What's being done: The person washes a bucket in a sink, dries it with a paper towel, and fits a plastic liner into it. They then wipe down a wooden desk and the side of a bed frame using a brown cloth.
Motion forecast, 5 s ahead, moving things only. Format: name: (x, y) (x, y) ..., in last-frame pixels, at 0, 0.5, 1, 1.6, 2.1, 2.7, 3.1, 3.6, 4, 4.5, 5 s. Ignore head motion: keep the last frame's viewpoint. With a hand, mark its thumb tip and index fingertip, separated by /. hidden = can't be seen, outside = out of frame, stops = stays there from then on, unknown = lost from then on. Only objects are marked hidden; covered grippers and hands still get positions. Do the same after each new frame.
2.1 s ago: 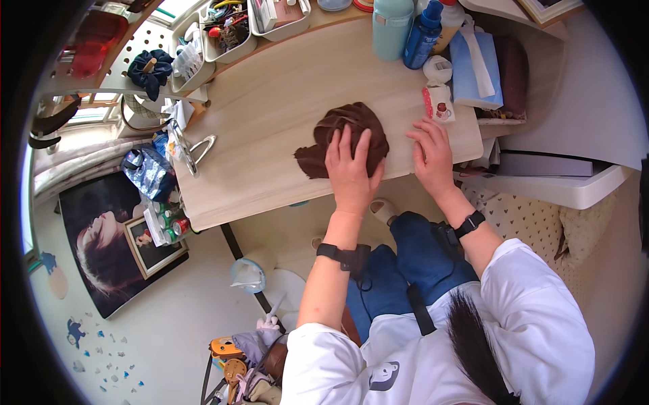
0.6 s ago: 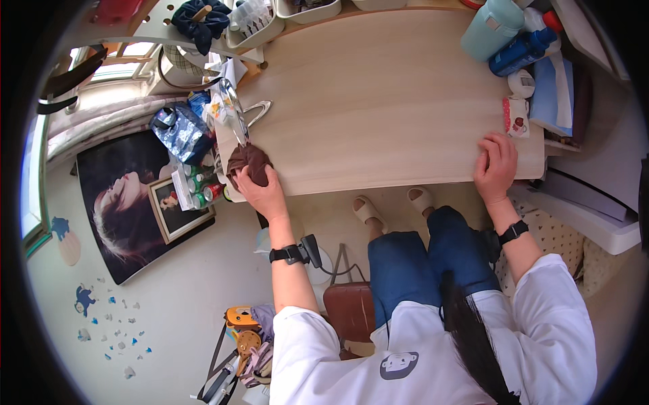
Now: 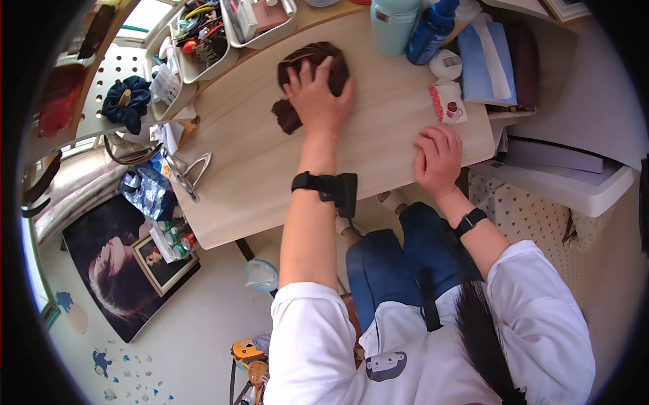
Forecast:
brown cloth: (312, 73) (308, 135) (307, 172) (380, 139) (211, 220) (344, 160) (407, 158) (426, 155) (432, 153) (401, 161) (215, 232)
small white and pink tissue pack: (447, 102) (447, 102) (447, 102) (447, 102) (447, 102) (411, 93) (401, 78) stops
left hand: (351, 80)/(330, 57) (341, 145)/(324, 128) (330, 188)/(316, 171) (409, 164)/(403, 137) (227, 219)/(211, 217) (365, 185)/(361, 161) (423, 188)/(427, 160) (422, 187)/(440, 162) (445, 181)/(451, 154) (409, 195)/(415, 168) (224, 233)/(216, 227)
right hand: (422, 152)/(419, 142) (426, 148)/(431, 131) (432, 148)/(434, 141) (420, 150)/(419, 147) (422, 148)/(424, 144) (413, 118)/(420, 102) (481, 167)/(489, 155) (498, 181)/(504, 166) (484, 164)/(491, 143) (468, 172)/(475, 151) (446, 173)/(462, 149)

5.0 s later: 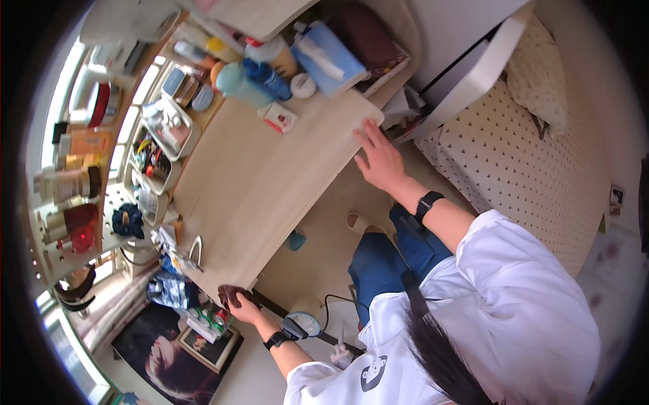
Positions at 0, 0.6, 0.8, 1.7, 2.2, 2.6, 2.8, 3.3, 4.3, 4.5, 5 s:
brown cloth: (232, 296) (476, 137) (532, 85) (525, 27) (530, 28) (510, 63) (521, 57) (525, 23) (525, 23) (509, 45) (513, 45)
left hand: (239, 293)/(232, 292) (478, 153)/(455, 121) (520, 113)/(494, 76) (476, 83)/(470, 56) (486, 78)/(472, 54) (487, 77)/(469, 54) (488, 78)/(470, 54) (484, 79)/(470, 54) (485, 81)/(475, 54) (482, 87)/(474, 56) (480, 93)/(477, 57)
right hand: (358, 157)/(356, 132) (472, 152)/(463, 116) (524, 92)/(534, 70) (523, 36)/(524, 21) (532, 34)/(530, 20) (513, 80)/(510, 52) (523, 73)/(522, 54) (523, 24)/(525, 23) (520, 26)/(523, 23) (508, 46)/(513, 41) (512, 49)/(516, 44)

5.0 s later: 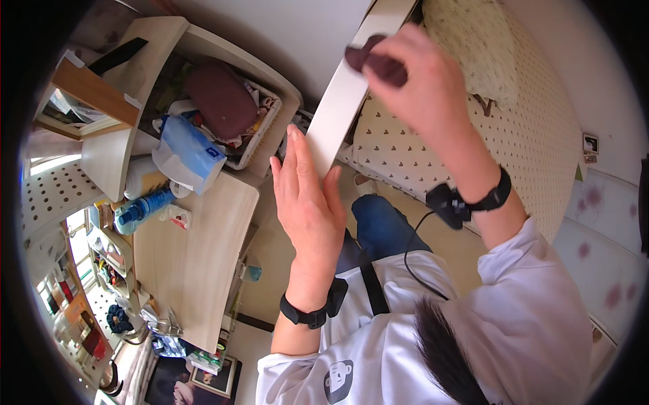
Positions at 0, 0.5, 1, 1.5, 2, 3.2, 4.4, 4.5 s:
brown cloth: (375, 63) (398, 18) outside (381, 29) (392, 15) outside (382, 69) (384, 53)
left hand: (325, 169)/(299, 131) (339, 130)/(309, 92) (334, 104)/(311, 89) (336, 104)/(306, 92) (333, 107)/(308, 95) (332, 109)/(307, 99) (325, 104)/(304, 104) (318, 108)/(298, 108)
right hand: (373, 70)/(380, 58) (397, 25)/(406, 16) outside (380, 33)/(391, 25) (392, 17)/(395, 7) (403, 3)/outside (374, 91)/(383, 66) (376, 70)/(388, 44)

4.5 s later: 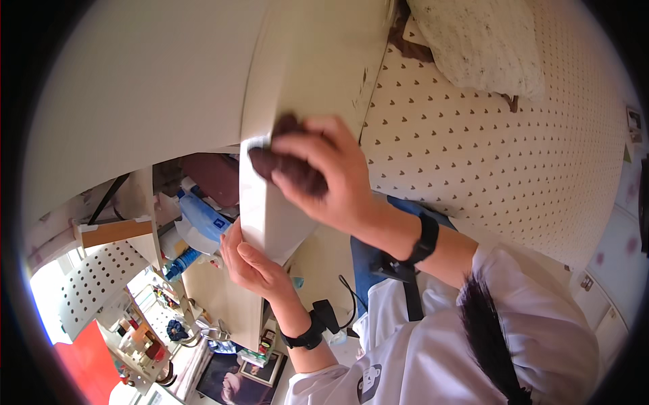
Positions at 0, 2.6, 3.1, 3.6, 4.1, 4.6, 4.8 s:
brown cloth: (287, 162) (350, 241) (354, 254) (355, 258) (349, 253) (359, 246) (370, 226)
left hand: (241, 240)/(244, 218) (339, 249)/(341, 236) (343, 258)/(349, 248) (341, 254)/(340, 244) (334, 254)/(338, 242) (347, 249)/(334, 233) (317, 270)/(291, 256)
right hand: (285, 183)/(285, 153) (378, 236)/(370, 220) (362, 250)/(364, 231) (367, 241)/(359, 255) (372, 234)/(361, 230) (380, 235)/(357, 230) (387, 221)/(368, 208)

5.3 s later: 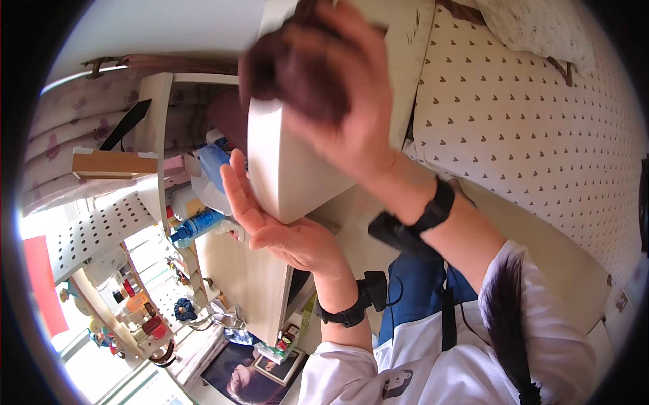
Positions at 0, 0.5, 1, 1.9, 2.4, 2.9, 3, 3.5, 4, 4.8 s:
brown cloth: (299, 69) (293, 98) (312, 27) (359, 101) (355, 109) (362, 109) (364, 120) (334, 158) (331, 129) (320, 107)
left hand: (241, 257)/(223, 167) (239, 262)/(227, 177) (236, 272)/(212, 187) (226, 259)/(216, 186) (239, 250)/(222, 181) (239, 244)/(227, 178) (235, 248)/(227, 176) (236, 251)/(227, 176) (240, 251)/(228, 175) (241, 252)/(227, 177)
right hand: (276, 106)/(297, 54) (286, 144)/(270, 115) (284, 73)/(298, 12) (352, 116)/(373, 80) (341, 141)/(355, 101) (353, 139)/(353, 116) (350, 150)/(350, 125) (332, 189)/(329, 142) (328, 179)/(325, 127) (310, 163)/(312, 97)

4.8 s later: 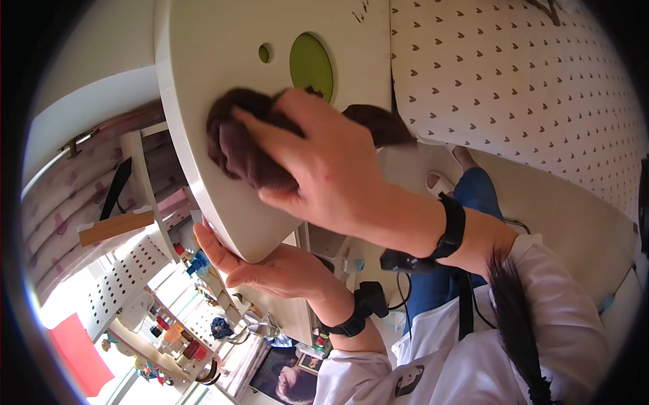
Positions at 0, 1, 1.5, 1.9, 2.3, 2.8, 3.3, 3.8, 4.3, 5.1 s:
brown cloth: (253, 140) (325, 80) (330, 102) (347, 18) outside (342, 41) outside outside outside hidden
left hand: (220, 299)/(199, 228) (222, 294)/(203, 224) (229, 285)/(199, 239) (251, 215)/(181, 157) (212, 41)/(152, 69) (198, 31)/(154, 51) (199, 60)/(150, 72) (211, 32)/(166, 48) (222, 41)/(183, 45) (232, 59)/(207, 47)
right hand: (266, 197)/(238, 136) (333, 105)/(326, 66) (332, 129)/(328, 93) (341, 34)/(350, 24) (290, 29)/outside (338, 61)/(344, 25) (325, 5)/outside outside outside unknown

